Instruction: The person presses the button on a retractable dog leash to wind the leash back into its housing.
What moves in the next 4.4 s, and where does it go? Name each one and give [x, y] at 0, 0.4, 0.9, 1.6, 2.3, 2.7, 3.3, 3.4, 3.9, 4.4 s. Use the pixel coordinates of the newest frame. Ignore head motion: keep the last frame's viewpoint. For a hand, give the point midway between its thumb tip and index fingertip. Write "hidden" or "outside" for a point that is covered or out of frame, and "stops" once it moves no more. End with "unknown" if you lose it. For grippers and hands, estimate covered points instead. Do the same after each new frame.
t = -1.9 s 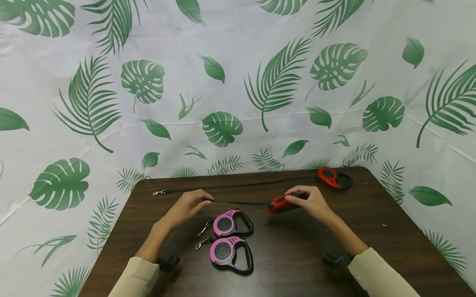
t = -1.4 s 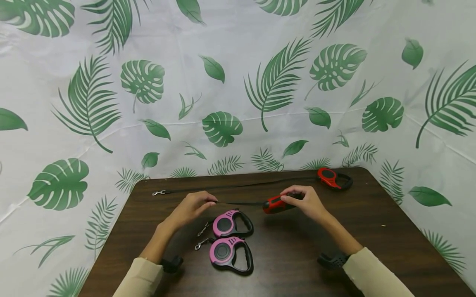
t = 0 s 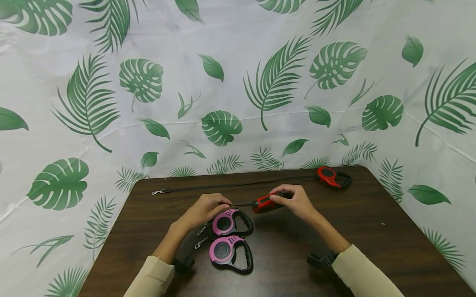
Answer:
red retractable dog leash: [268, 203] [266, 204] [263, 205] [261, 206] [263, 205] [266, 205] [275, 210] [275, 211] [279, 214] [281, 215]
left hand: [232, 207] [235, 207] [239, 208] [243, 209] [247, 208] [254, 207] [264, 207] [265, 208] [267, 208] [268, 211]
right hand: [273, 196] [271, 196] [268, 198] [265, 198] [267, 196] [270, 194] [279, 197] [281, 197] [284, 199] [285, 203]

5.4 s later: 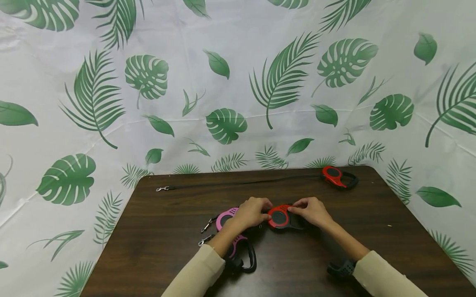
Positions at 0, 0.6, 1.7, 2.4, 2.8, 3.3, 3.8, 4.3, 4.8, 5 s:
left hand: [273, 212] [262, 205] [202, 189] [178, 189] [176, 188] [176, 188] [175, 191] [175, 193] stops
right hand: [293, 208] [300, 202] [334, 187] [340, 186] [338, 185] [338, 186] [338, 186] [339, 186] [342, 187] [344, 187]

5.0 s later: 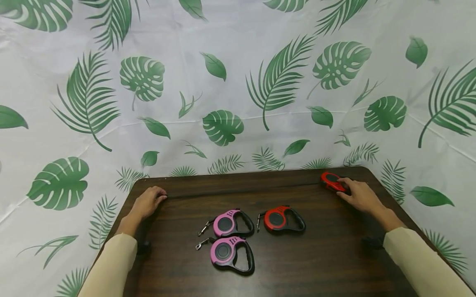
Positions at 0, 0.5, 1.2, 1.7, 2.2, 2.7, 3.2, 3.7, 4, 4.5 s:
red retractable dog leash: [337, 182] [340, 183] [351, 184] [353, 188] [359, 192] [361, 194] [362, 195] [363, 193] [362, 194] [358, 194]
right hand: [340, 188] [342, 186] [349, 184] [354, 183] [363, 179] [366, 180] [365, 183] [366, 183] [365, 183] [361, 185]

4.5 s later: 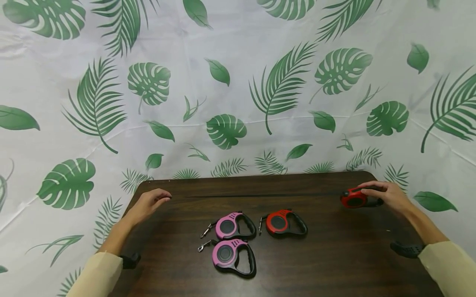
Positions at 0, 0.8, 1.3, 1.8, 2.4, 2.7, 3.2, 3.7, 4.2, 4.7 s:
red retractable dog leash: [360, 198] [352, 198] [347, 197] [342, 198] [332, 198] [328, 198] [323, 199] [319, 198] [314, 197] [308, 197]
left hand: [172, 198] [174, 198] [177, 197] [181, 197] [188, 197] [192, 197] [197, 196] [203, 197] [207, 196] [213, 195]
right hand: [364, 189] [355, 189] [350, 188] [344, 189] [334, 190] [330, 190] [326, 190] [321, 189] [316, 190] [310, 189]

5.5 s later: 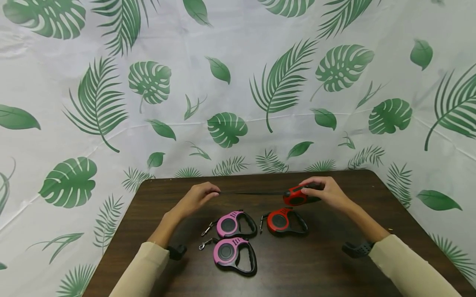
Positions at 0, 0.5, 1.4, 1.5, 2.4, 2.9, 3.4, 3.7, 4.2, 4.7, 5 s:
red retractable dog leash: [300, 196] [295, 196] [285, 194] [283, 194] [273, 196] [269, 196] [266, 196] [265, 195] [259, 196] [255, 195] [255, 194]
left hand: [220, 194] [226, 195] [235, 196] [236, 196] [245, 197] [248, 198] [250, 197] [251, 196] [249, 193] [245, 192] [244, 193]
right hand: [304, 188] [297, 188] [286, 187] [286, 188] [276, 189] [271, 189] [268, 188] [267, 186] [261, 184] [257, 183] [257, 183]

